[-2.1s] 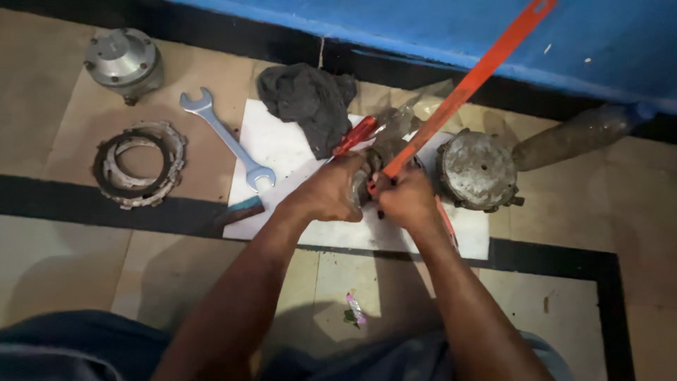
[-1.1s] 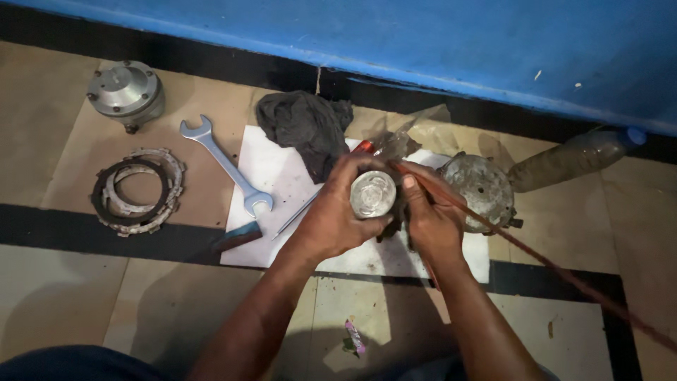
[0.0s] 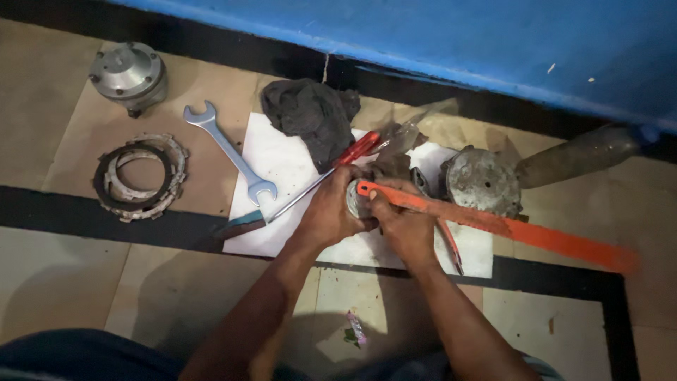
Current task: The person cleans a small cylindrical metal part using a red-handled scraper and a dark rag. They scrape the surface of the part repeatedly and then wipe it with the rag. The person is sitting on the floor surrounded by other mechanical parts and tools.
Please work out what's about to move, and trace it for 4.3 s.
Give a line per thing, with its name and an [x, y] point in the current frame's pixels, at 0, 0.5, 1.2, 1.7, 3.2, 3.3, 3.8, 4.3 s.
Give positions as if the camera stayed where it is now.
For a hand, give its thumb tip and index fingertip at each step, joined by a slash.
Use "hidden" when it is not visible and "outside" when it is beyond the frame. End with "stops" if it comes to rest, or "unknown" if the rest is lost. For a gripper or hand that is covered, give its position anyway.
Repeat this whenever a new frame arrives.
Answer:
orange-red hacksaw blade: [497, 224] [489, 251] [451, 283] [496, 246] [502, 143] [506, 144] [468, 155] [474, 152]
left hand: [378, 223]/[358, 174] [369, 219]/[357, 169] [362, 196]/[359, 169] [370, 212]/[361, 171] [369, 221]/[378, 178] [372, 214]/[375, 171] [373, 216]/[374, 173] [367, 222]/[376, 177]
right hand: [374, 198]/[378, 188] [369, 201]/[375, 200] [359, 198]/[366, 192] [374, 196]/[381, 191] [382, 185]/[380, 185] stops

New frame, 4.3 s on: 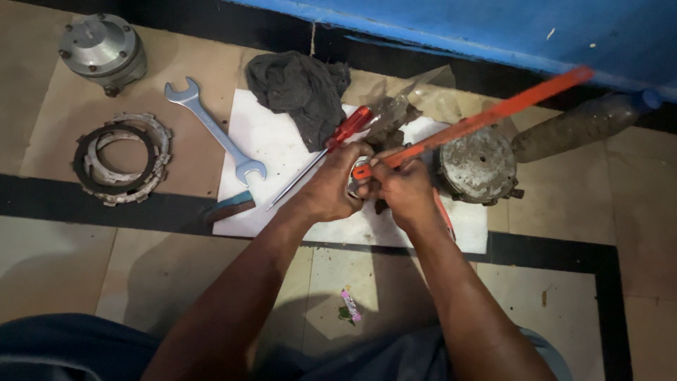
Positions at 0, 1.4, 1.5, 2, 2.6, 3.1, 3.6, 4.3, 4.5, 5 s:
orange-red hacksaw blade: [473, 123] [520, 108] [521, 111] [532, 130] [497, 125] [530, 140] [525, 123] [518, 105] [507, 87] [523, 113]
left hand: [361, 199]/[370, 152] [359, 211]/[371, 153] [363, 204]/[363, 154] [357, 197]/[357, 143] [350, 198]/[366, 152] [348, 194]/[360, 147] [351, 195]/[361, 148] [350, 195]/[362, 147] [349, 195]/[363, 150] [355, 197]/[361, 148]

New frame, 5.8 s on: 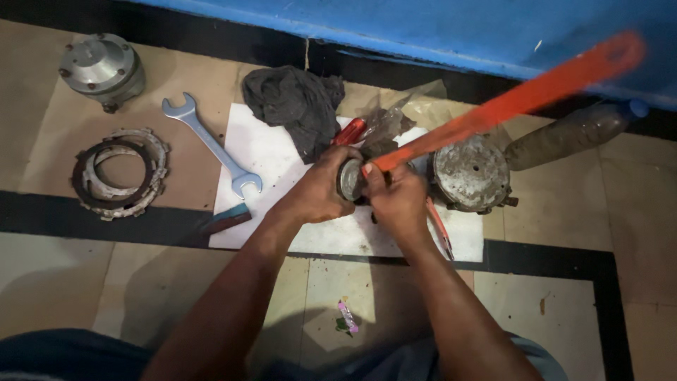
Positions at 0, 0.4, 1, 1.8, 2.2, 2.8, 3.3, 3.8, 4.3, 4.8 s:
small cylindrical metal piston: [350, 179] [350, 189] [357, 184] [365, 192] [355, 185] stops
orange-red hacksaw blade: [501, 108] [508, 117] [489, 97] [355, 80] [520, 106] [507, 108] [375, 85] [474, 123] [504, 120] [487, 104]
left hand: [351, 209]/[358, 158] [342, 215]/[362, 166] [362, 211]/[360, 161] stops
right hand: [369, 165]/[371, 166] [378, 171]/[374, 174] [376, 176]/[376, 181] [380, 182]/[386, 182] [386, 177]/[386, 180] [376, 177]/[373, 178] [367, 176]/[379, 174] [383, 171]/[376, 174] [377, 180]/[384, 181] [376, 179]/[377, 180]

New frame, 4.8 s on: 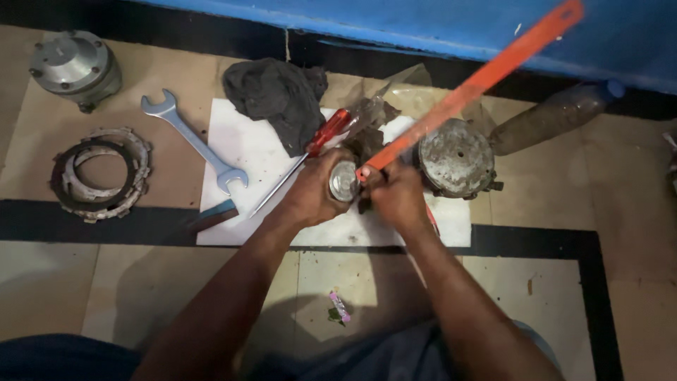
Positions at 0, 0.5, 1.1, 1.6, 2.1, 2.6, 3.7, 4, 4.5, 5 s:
orange-red hacksaw blade: [470, 91] [507, 120] [500, 124] [475, 90] [468, 121] hidden [516, 189] [478, 235] [445, 163] [410, 208]
right hand: [364, 171]/[366, 171] [373, 171]/[376, 165] [365, 172]/[369, 171] [362, 175]/[360, 172] [365, 165]/[364, 169] [355, 169]/[355, 148] [386, 151]/[389, 140] [420, 150]/[410, 109] [393, 163]/[384, 137] [383, 222]/[403, 223]

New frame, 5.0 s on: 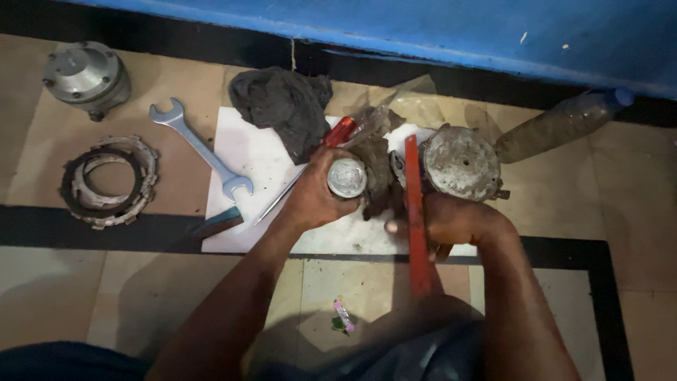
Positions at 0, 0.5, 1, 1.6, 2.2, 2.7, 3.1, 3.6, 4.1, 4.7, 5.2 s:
small cylindrical metal piston: [346, 178] [342, 179] [327, 169] [336, 179] [346, 186] [345, 186] [347, 184] [342, 187] [341, 182] stops
orange-red hacksaw blade: [416, 217] [359, 195] [372, 204] [410, 227] [451, 252] [360, 181] [456, 257] [362, 180] [458, 238] [434, 232] [443, 236]
left hand: [360, 202]/[351, 158] [365, 198]/[350, 156] [348, 189]/[323, 146] [354, 203]/[337, 156] [356, 211]/[344, 161] [350, 210]/[346, 161] [351, 213]/[347, 165] [350, 211]/[348, 163] stops
right hand: [389, 231]/[409, 232] [359, 195]/[353, 181] [355, 261]/[350, 247] [362, 230]/[361, 175] [374, 194]/[383, 194] [375, 200]/[377, 197] [372, 188]/[381, 196] [370, 187]/[374, 183] [374, 189]/[370, 170] [370, 184]/[361, 163] [367, 188]/[364, 171]

